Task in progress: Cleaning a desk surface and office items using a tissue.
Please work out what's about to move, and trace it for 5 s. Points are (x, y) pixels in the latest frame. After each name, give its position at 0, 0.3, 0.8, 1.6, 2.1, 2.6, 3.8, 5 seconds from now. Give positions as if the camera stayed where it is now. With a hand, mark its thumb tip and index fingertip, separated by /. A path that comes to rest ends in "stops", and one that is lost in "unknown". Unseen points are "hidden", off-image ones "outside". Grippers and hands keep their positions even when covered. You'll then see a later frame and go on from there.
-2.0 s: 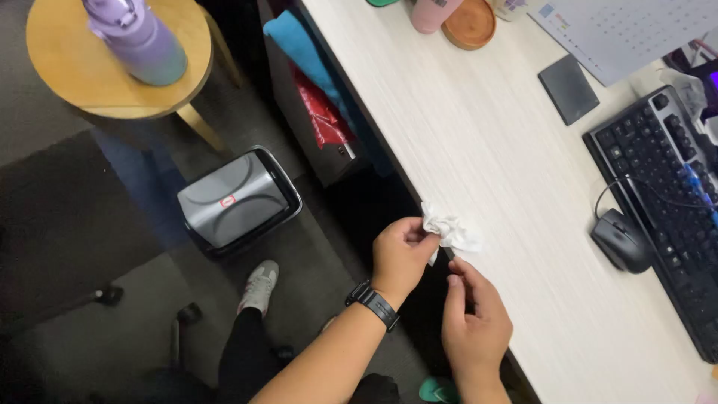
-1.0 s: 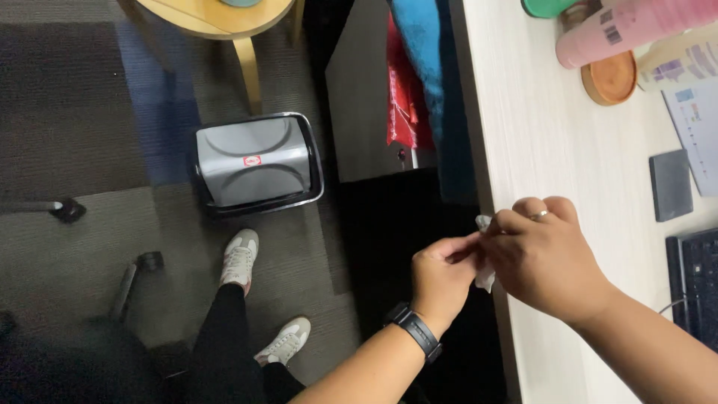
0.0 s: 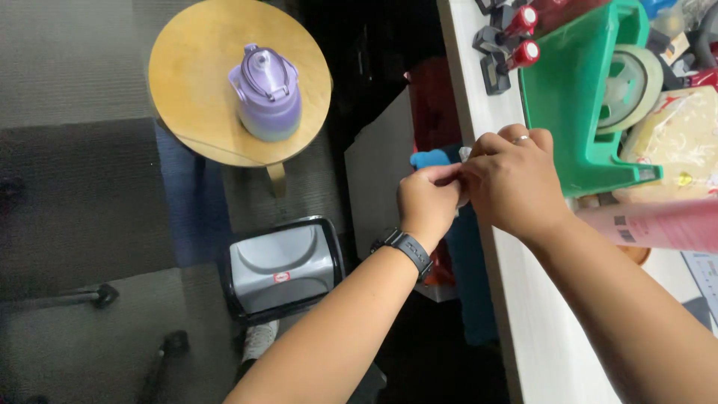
crumpled white tissue: (464, 168) (463, 118) (488, 210) (552, 402) outside hidden hidden (686, 296)
flat dark gray rectangular pad: (698, 313) (698, 313) (698, 313) (698, 313) (698, 313) (698, 313) (698, 313) (670, 358)
left hand: (461, 178)/(464, 166) (455, 133)/(456, 121) (478, 158)/(496, 147) (570, 313)/(602, 291) (574, 324)/(600, 309) (599, 379)/(633, 368) (650, 343)/(678, 324) (610, 319)/(645, 302)
right hand: (470, 179)/(463, 173) (468, 133)/(460, 127) (510, 223)/(509, 215) outside outside outside (573, 372)/(591, 338) (656, 289)/(656, 294)

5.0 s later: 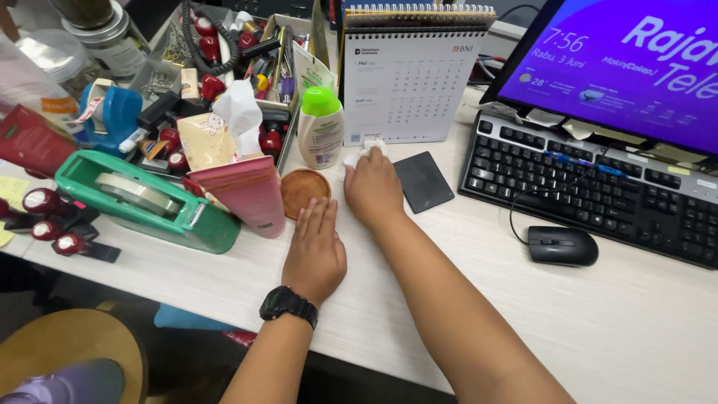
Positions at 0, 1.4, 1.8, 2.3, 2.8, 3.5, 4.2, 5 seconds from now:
crumpled white tissue: (367, 150) (429, 181) (434, 172) (437, 153) (434, 226) outside hidden hidden
flat dark gray rectangular pad: (422, 182) (387, 186) (386, 184) (384, 181) (384, 184) (381, 189) (381, 189) hidden
left hand: (333, 236)/(332, 201) (411, 210)/(381, 153) (415, 211)/(381, 153) (410, 207)/(378, 155) (411, 207)/(390, 161) (532, 313)/(527, 270) (642, 355)/(650, 311) outside
right hand: (347, 172)/(361, 168) (438, 197)/(440, 171) (428, 194)/(435, 191) (431, 166)/(452, 152) (435, 251)/(454, 219) outside (600, 346)/(592, 316) outside

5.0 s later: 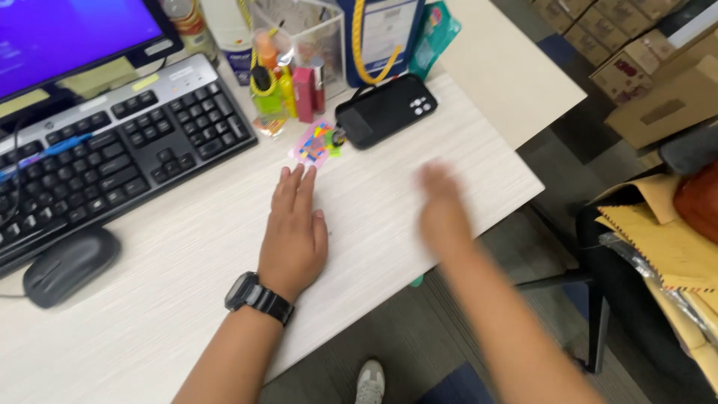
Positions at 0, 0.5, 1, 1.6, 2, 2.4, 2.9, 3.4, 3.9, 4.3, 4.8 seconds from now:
crumpled white tissue: hidden hidden hidden (546, 200) hidden hidden hidden (565, 72) (570, 62) (575, 67) (576, 68)
left hand: (317, 214)/(309, 169) (279, 157)/(274, 114) (440, 149)/(452, 111) (517, 103)/(529, 79) (545, 91)/(542, 74) (544, 62)/(555, 43) (545, 56)/(551, 38) (543, 51)/(546, 35) (542, 55)/(547, 38) (535, 61)/(540, 44) (538, 61)/(542, 44)
right hand: (436, 204)/(422, 173) (298, 289)/(279, 272) (500, 184)/(488, 164) (552, 202)/(550, 187) (522, 136)/(513, 126) (543, 112)/(527, 98) (573, 97)/(561, 87) (572, 88)/(561, 78) (575, 74)/(564, 67) stops

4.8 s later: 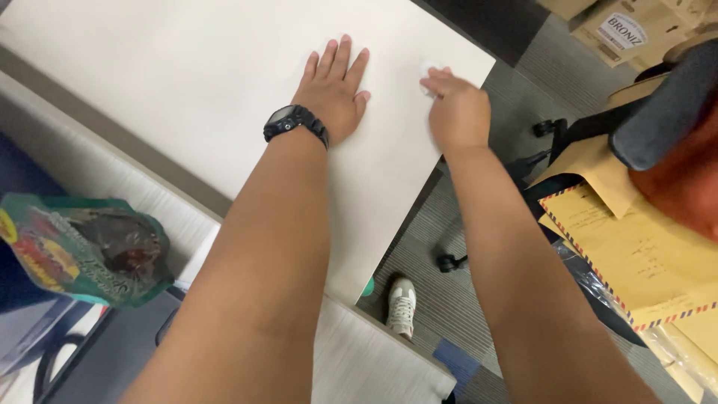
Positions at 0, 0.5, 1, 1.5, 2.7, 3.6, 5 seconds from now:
crumpled white tissue: (431, 79) (454, 53) hidden hidden outside outside outside
left hand: (363, 92)/(364, 49) (369, 82)/(368, 40) (339, 63)/(332, 20) outside outside outside outside
right hand: (439, 93)/(419, 81) (467, 70)/(443, 61) (436, 64)/(411, 51) (364, 62)/(361, 6) outside outside outside

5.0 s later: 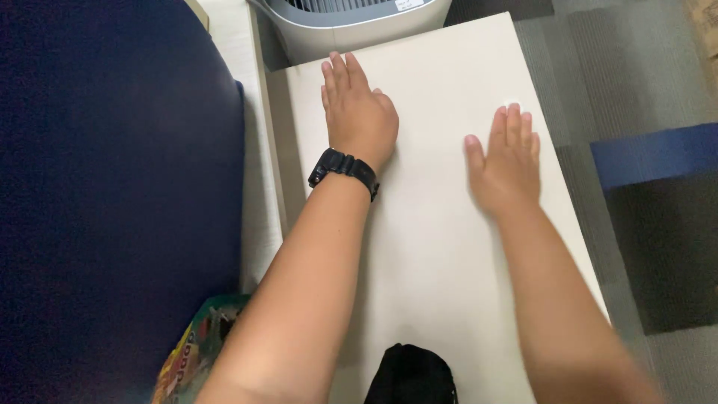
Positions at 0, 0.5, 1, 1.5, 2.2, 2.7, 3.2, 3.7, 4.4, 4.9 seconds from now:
crumpled white tissue: (515, 105) hidden hidden hidden (497, 353) (530, 370) (426, 398) hidden hidden hidden
left hand: (374, 93)/(343, 53) (383, 128)/(357, 93) (387, 198)/(359, 157) (393, 223)/(364, 179) (384, 246)/(344, 207) (383, 263)/(346, 227) (376, 271)/(344, 235) (371, 276)/(339, 244) (376, 262)/(343, 225) (376, 213)/(340, 184)
right hand: (464, 141)/(492, 108) (474, 220)/(505, 186) (427, 307)/(451, 267) (386, 379)/(389, 340) (450, 373)/(485, 349) outside/(512, 373) outside outside/(403, 377) (438, 363)/(455, 313) (438, 262)/(454, 209)

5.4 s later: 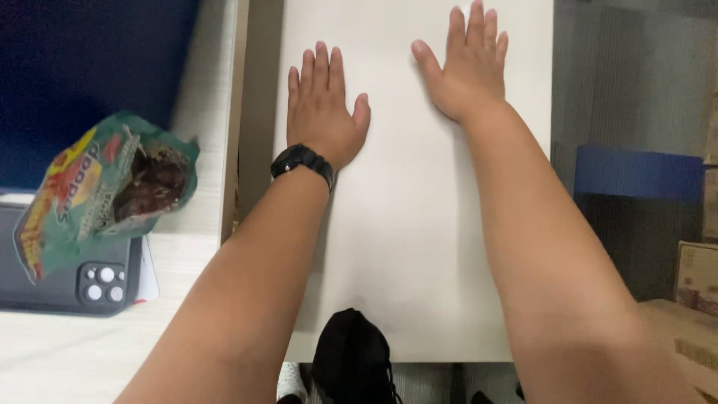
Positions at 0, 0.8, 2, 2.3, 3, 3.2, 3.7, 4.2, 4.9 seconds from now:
left hand: (363, 98)/(333, 48) (355, 82)/(326, 32) (334, 83)/(291, 25) (285, 95)/(241, 41) (313, 137)/(269, 92) (327, 164)/(291, 117) (362, 311)/(342, 256) outside outside
right hand: (419, 58)/(454, 17) (387, 150)/(411, 81) outside (276, 182)/(267, 137) (341, 232)/(348, 171) (385, 323)/(367, 279) (403, 370)/(398, 340) (427, 385)/(426, 350) outside

